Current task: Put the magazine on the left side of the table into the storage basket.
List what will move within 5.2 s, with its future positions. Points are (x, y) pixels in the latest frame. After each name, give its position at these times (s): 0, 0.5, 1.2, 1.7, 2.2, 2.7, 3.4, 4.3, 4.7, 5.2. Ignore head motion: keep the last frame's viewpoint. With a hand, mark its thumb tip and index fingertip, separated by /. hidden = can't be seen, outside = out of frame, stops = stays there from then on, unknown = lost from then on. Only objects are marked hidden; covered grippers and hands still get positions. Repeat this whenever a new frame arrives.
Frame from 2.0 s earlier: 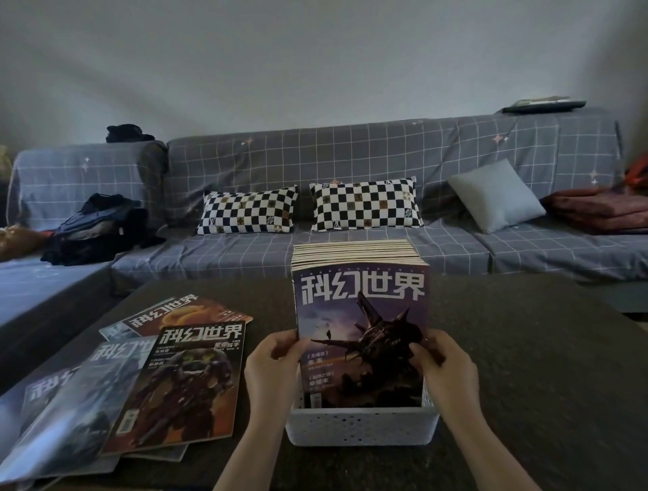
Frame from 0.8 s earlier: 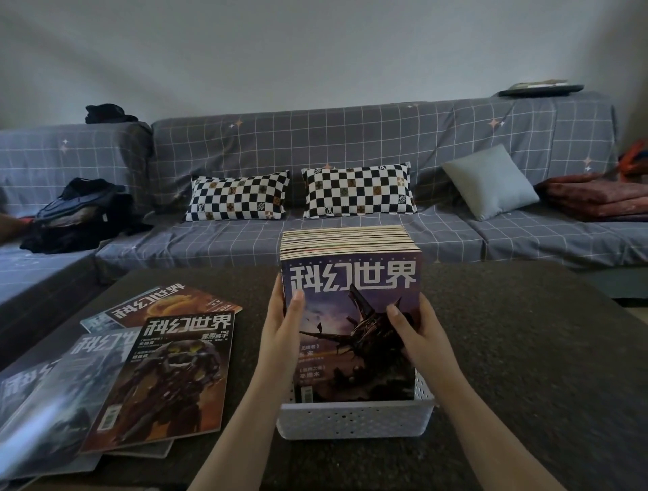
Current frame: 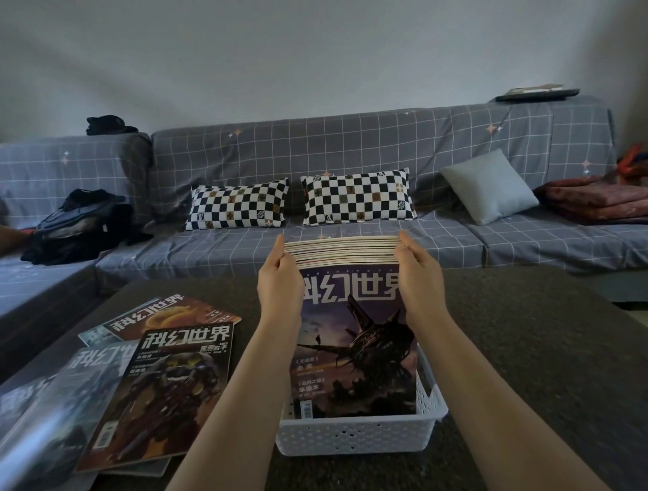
brown magazine with armored robot cover: (165, 392) (165, 392) (165, 392) (165, 392) (165, 392) (165, 392) (165, 399) (222, 338) (347, 294) (352, 346)
left hand: (283, 261)/(278, 235) (315, 284)/(292, 262) (322, 345)/(302, 314) (314, 344)/(275, 309) (234, 372)/(231, 347) (141, 403)/(152, 392) (126, 412)/(116, 412) (147, 382)/(146, 370) (292, 338)/(290, 329) (299, 362)/(291, 359)
right hand: (402, 248)/(401, 232) (391, 269)/(385, 258) (370, 331)/(387, 300) (390, 336)/(418, 307) (301, 376)/(304, 364) (191, 390)/(202, 364) (198, 410)/(221, 388) (286, 351)/(289, 340) (393, 325)/(399, 314) (399, 347)/(400, 340)

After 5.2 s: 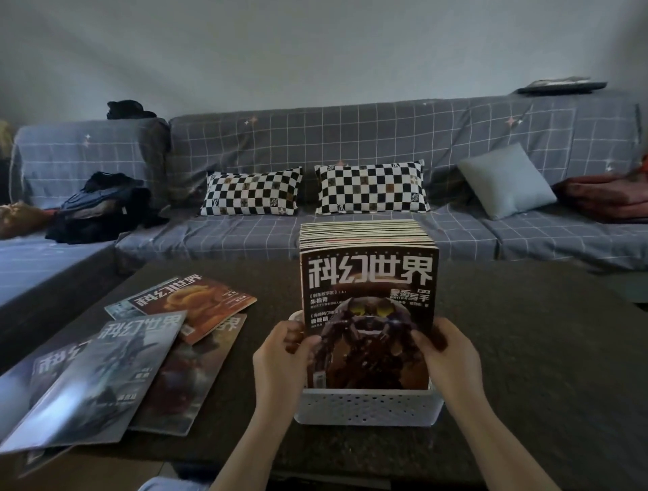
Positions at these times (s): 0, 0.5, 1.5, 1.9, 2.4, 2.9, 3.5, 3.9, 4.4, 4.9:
gray magazine with rocket cover: (101, 378) (101, 378) (101, 378) (101, 378) (101, 378) (113, 377) (135, 389) (154, 357) (279, 296) (361, 283)
left hand: (317, 337)/(310, 334) (314, 330)/(306, 329) (305, 335)/(303, 322) (260, 342)/(266, 334) (153, 369)/(165, 364) (92, 385)/(85, 381) (106, 385)/(82, 379) (79, 371)/(56, 343) (204, 311)/(195, 284) (304, 300)/(304, 279)
right hand: (414, 327)/(415, 320) (410, 330)/(426, 316) (413, 336)/(427, 315) (352, 346)/(366, 321) (210, 368)/(219, 340) (148, 385)/(166, 363) (154, 382)/(167, 364) (185, 354)/(189, 339) (326, 315)/(328, 297) (414, 312)/(421, 298)

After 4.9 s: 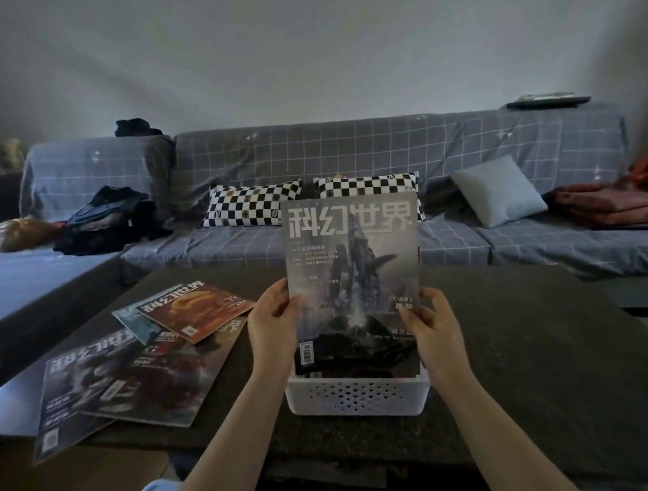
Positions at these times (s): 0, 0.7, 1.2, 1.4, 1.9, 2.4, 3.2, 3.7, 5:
gray magazine with rocket cover: (353, 283) (363, 319) (361, 321) (360, 320) (363, 317) (393, 322) stops
orange magazine with golden dragon cover: (196, 308) (196, 308) (196, 308) (196, 308) (196, 308) (196, 308) (185, 306) (193, 307) (331, 265)
left hand: (299, 296)/(299, 277) (319, 327)/(309, 321) (314, 329)/(299, 319) (309, 327)/(298, 308) (313, 323)/(292, 302) (204, 316)/(198, 303) (182, 320)/(172, 322) (179, 325)/(180, 322) (283, 320)/(277, 310)
right hand: (398, 306)/(404, 293) (406, 337)/(416, 325) (402, 340)/(414, 325) (396, 335)/(415, 303) (404, 325)/(417, 308) (245, 306)/(242, 297) (216, 310)/(248, 295) (211, 326)/(254, 309) (371, 300)/(380, 278)

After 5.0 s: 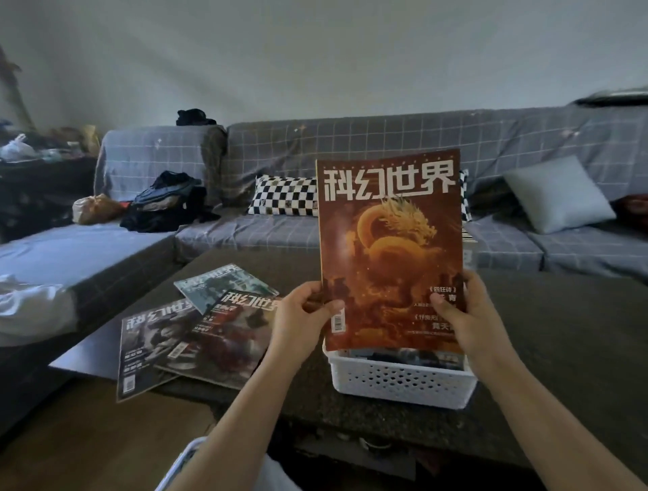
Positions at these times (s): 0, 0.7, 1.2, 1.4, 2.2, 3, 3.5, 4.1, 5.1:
orange magazine with golden dragon cover: (392, 253) (419, 306) (413, 310) (412, 310) (417, 310) (417, 310) (417, 310) (417, 310) hidden
red-brown magazine with dark ship cover: (228, 339) (228, 339) (228, 339) (228, 339) (228, 339) (231, 335) (239, 346) (226, 330) (410, 272)
left hand: (340, 301)/(336, 291) (367, 330)/(356, 323) (361, 317)/(353, 315) (362, 319)/(350, 296) (329, 311)/(324, 299) (217, 334)/(218, 331) (216, 342)/(193, 343) (178, 350)/(163, 354) (357, 287)/(348, 285)
right hand: (428, 290)/(441, 269) (448, 338)/(464, 313) (450, 335)/(476, 306) (445, 329)/(470, 295) (397, 323)/(399, 312) (254, 351)/(261, 339) (260, 352)/(276, 339) (273, 353)/(271, 354) (460, 300)/(463, 289)

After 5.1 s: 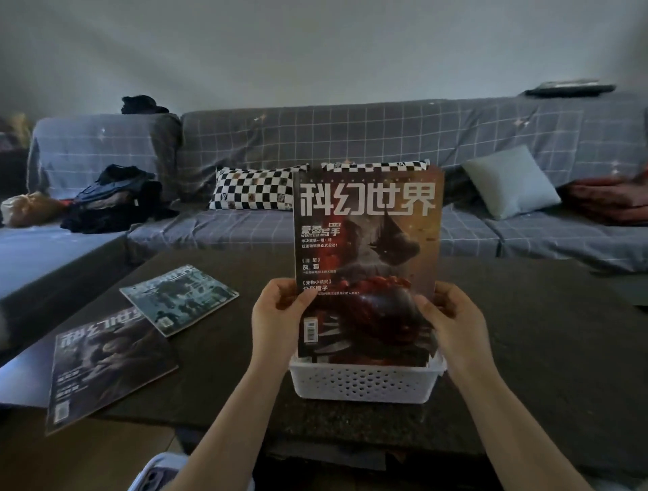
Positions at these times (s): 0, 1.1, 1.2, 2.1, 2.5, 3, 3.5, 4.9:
red-brown magazine with dark ship cover: (368, 267) (371, 308) (372, 308) (377, 311) stops
teal magazine with giant mech cover: (180, 299) (180, 299) (180, 299) (180, 299) (180, 299) (180, 299) (177, 296) (201, 304)
left hand: (311, 287)/(303, 285) (328, 320)/(313, 289) (328, 318)/(311, 288) (266, 322)/(265, 303) (176, 335)/(184, 327) (157, 322)/(153, 315) (165, 311)/(148, 307) (122, 385)/(133, 348)
right hand: (416, 295)/(419, 283) (406, 329)/(428, 295) (407, 325)/(427, 297) (330, 329)/(336, 320) (220, 325)/(222, 315) (195, 301)/(203, 295) (207, 305)/(230, 288) (259, 324)/(269, 308)

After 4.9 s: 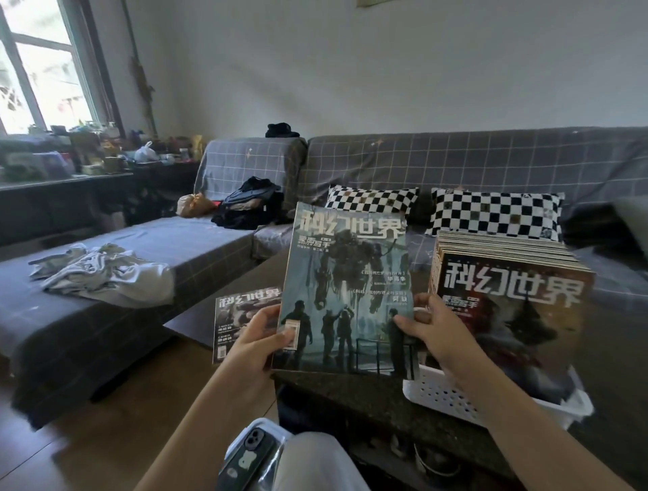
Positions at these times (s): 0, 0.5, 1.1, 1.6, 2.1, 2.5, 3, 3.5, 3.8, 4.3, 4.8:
teal magazine with giant mech cover: (346, 291) (455, 291) (492, 313) (495, 336) (495, 335) (494, 336) (499, 338) stops
dark gray magazine with robed figure cover: (239, 319) (239, 319) (239, 319) (239, 319) (239, 319) (239, 319) (239, 319) (239, 319) (239, 319) (257, 326) (288, 318)
left hand: (294, 335)/(297, 312) (398, 324)/(393, 310) (434, 328)/(431, 322) (439, 341)/(433, 342) (442, 323)/(433, 304) (444, 325)/(434, 316) (405, 322)/(405, 312) (292, 325)/(301, 319) (248, 334)/(250, 330) (234, 336)/(223, 334) (257, 334)/(254, 326)
right hand: (392, 318)/(402, 307) (508, 337)/(520, 320) (546, 354)/(557, 344) (543, 377)/(565, 355) (535, 342)/(573, 329) (531, 341)/(566, 328) (498, 356)/(505, 351) (339, 330)/(339, 322) (302, 330)/(302, 322) (294, 330)/(304, 323) (317, 336)/(334, 332)

